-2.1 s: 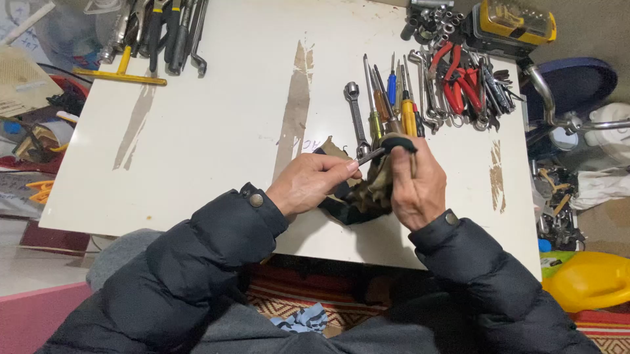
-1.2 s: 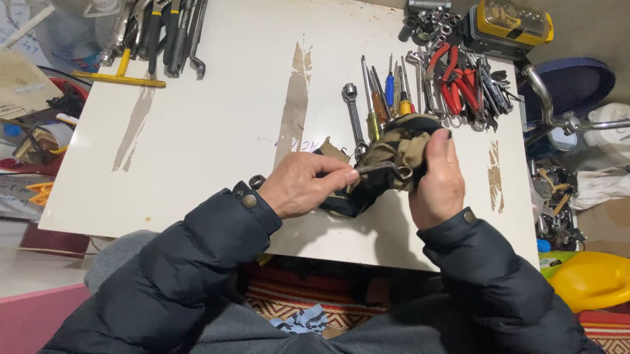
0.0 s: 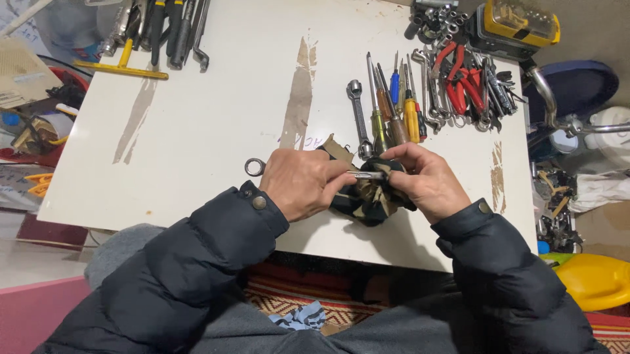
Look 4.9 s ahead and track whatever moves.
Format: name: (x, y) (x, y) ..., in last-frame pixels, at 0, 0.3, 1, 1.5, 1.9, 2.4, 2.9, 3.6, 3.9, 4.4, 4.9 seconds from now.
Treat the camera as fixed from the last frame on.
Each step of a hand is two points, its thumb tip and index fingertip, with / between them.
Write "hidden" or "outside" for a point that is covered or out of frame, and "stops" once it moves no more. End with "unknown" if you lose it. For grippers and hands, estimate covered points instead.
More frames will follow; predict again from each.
metal offset ring wrench: (356, 174) (362, 169) (360, 159) (362, 171) (358, 168) (370, 180) (371, 186) (370, 188) (373, 178) (356, 149) (340, 147)
camouflage cloth rag: (370, 195) (371, 188) (378, 170) (376, 180) (382, 174) (381, 193) (379, 193) (377, 193) (386, 190) (388, 173) (375, 185)
left hand: (351, 174)/(335, 183) (358, 170)/(351, 176) (357, 163)/(354, 168) (360, 174)/(361, 172) (350, 173)/(354, 170) (364, 182)/(358, 185) (353, 184)/(357, 185) (359, 184)/(357, 182) (371, 181)/(377, 174) (367, 157)/(366, 158) (373, 168)/(362, 146)
right hand: (388, 179)/(383, 157) (404, 160)/(399, 142) (394, 151)/(399, 144) (402, 163)/(407, 140) (417, 139)/(421, 123) (398, 142)/(386, 136) (394, 159)/(380, 152) (391, 163)/(383, 161) (413, 140)/(408, 133) (431, 125)/(418, 133) (387, 155)/(383, 143)

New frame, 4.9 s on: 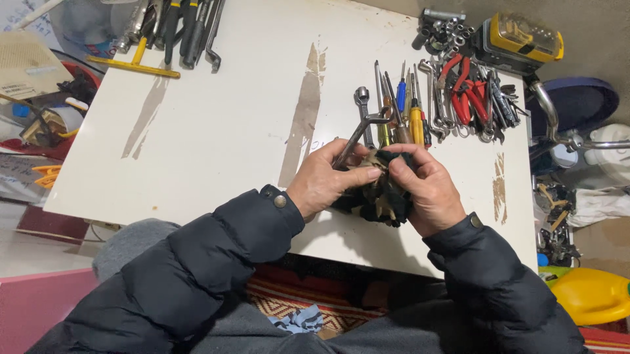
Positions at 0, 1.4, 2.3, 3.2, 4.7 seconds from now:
metal offset ring wrench: (345, 151) (372, 151) (369, 157) (372, 163) (372, 167)
camouflage cloth rag: (379, 190) (406, 160) (373, 176) (376, 183) (374, 190)
left hand: (378, 173)/(366, 152) (368, 148)/(372, 174) (362, 155)/(370, 171) (368, 165)/(371, 176) (372, 167)/(374, 185)
right hand: (392, 161)/(388, 150) (467, 137)/(457, 125) (390, 158)/(385, 138) (399, 150)/(395, 132) (383, 156)/(389, 144)

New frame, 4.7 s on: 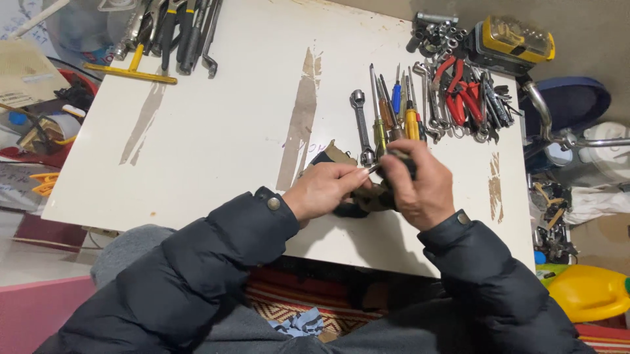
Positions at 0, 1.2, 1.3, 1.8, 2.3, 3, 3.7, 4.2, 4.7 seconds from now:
metal offset ring wrench: (370, 170) (366, 172) (367, 171) (368, 166) (364, 167) (342, 156) (339, 154) (333, 151) (363, 151)
camouflage cloth rag: (372, 193) (369, 193) (369, 193) (380, 183) (366, 183) (373, 176) (376, 172) (379, 168) (389, 166)
left hand: (370, 170)/(372, 188) (363, 173)/(366, 183) (364, 170)/(367, 180) (362, 169)/(366, 177) (360, 171)/(362, 179) (361, 171)/(354, 166) (369, 166)/(361, 170) (369, 171)/(353, 165) (359, 152)/(360, 166)
right hand: (380, 159)/(387, 147) (378, 166)/(381, 148) (383, 157)/(384, 145) (418, 145)/(407, 144) (378, 169)/(383, 145) (388, 180)/(396, 143) (403, 172)/(399, 157) (413, 166)/(414, 147) (422, 146)/(415, 137)

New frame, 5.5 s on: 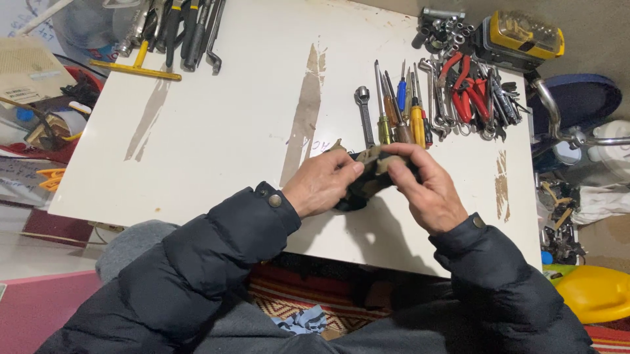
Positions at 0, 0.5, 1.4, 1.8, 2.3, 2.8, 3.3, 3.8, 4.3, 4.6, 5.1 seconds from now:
metal offset ring wrench: (364, 162) (371, 173) (375, 174) (363, 162) (366, 167) (366, 174) (367, 173) (368, 172) hidden hidden hidden
camouflage cloth rag: (368, 179) (374, 194) (382, 210) (378, 197) (373, 173) (372, 193) (363, 200) (373, 202) (368, 204) (373, 209) (373, 208)
left hand: (359, 162)/(356, 172) (362, 174)/(362, 187) (365, 177)/(367, 185) (360, 169)/(356, 175) (362, 172)/(362, 180) (361, 175)/(362, 181) (358, 175)/(361, 185) (363, 176)/(365, 184) (359, 176)/(360, 186) (364, 178)/(365, 187) (364, 178)/(366, 184)
right hand: (388, 163)/(380, 146) (385, 178)/(382, 161) (392, 178)/(385, 163) (396, 154)/(403, 150) (399, 154)/(400, 147) (382, 174)/(378, 159) (382, 182)/(375, 158) (391, 172)/(377, 155) (381, 182)/(370, 161) (388, 185)/(374, 163) (386, 191)/(372, 172)

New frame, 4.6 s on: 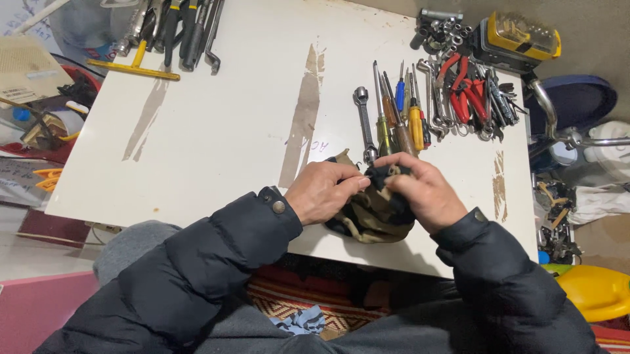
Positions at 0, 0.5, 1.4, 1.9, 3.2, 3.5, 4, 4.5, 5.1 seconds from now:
metal offset ring wrench: hidden hidden (355, 160) (348, 149) (358, 163) (358, 165) (353, 167) (352, 162) (354, 173)
camouflage cloth rag: (373, 208) (373, 208) (357, 196) (354, 180) (365, 187) (361, 183) (356, 184) (373, 168) (359, 181)
left hand: (364, 178)/(365, 187) (364, 178)/(366, 184) (348, 159)/(352, 165) (343, 152)/(346, 151) (351, 167)/(355, 181) (353, 168)/(355, 186) (347, 171)/(353, 179) (346, 170)/(353, 181) (347, 176)/(352, 190)
right hand: (388, 184)/(374, 163) (386, 191)/(372, 172) (382, 169)/(374, 146) (392, 151)/(386, 132) (400, 152)/(388, 150) (382, 148)/(382, 136) (372, 157)/(381, 138) (424, 131)/(413, 123) (380, 149)/(373, 140)

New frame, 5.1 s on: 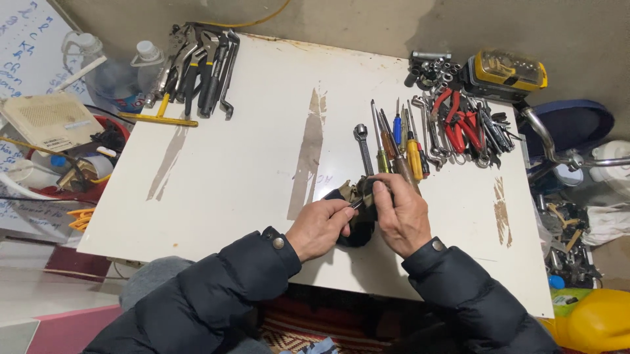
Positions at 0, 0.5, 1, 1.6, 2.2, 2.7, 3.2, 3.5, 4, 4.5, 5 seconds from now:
metal offset ring wrench: (356, 206) (355, 205) (346, 221) (372, 209) (375, 205) (371, 210) (366, 205) (371, 206) (356, 194) stops
camouflage cloth rag: (360, 214) (359, 212) (358, 196) (384, 198) (385, 194) (376, 191) (378, 192) (389, 194) (378, 198) (368, 199) (374, 194)
left hand: (350, 209)/(355, 222) (351, 207)/(358, 216) (353, 210)/(362, 220) (365, 211)/(370, 221) (367, 207)/(375, 219) (365, 209)/(372, 218) (362, 205)/(367, 210) (367, 209)/(370, 212) (351, 198)/(352, 201) (346, 200)/(333, 212) (348, 197)/(345, 206)
right hand: (378, 184)/(372, 176) (368, 189)/(375, 170) (369, 188)/(375, 166) (413, 167)/(410, 159) (429, 150)/(417, 151) (407, 160)/(400, 160) (399, 167)/(402, 155) (431, 153)/(422, 159) (413, 170)/(411, 161) (409, 195)/(400, 180) (415, 173)/(417, 159)

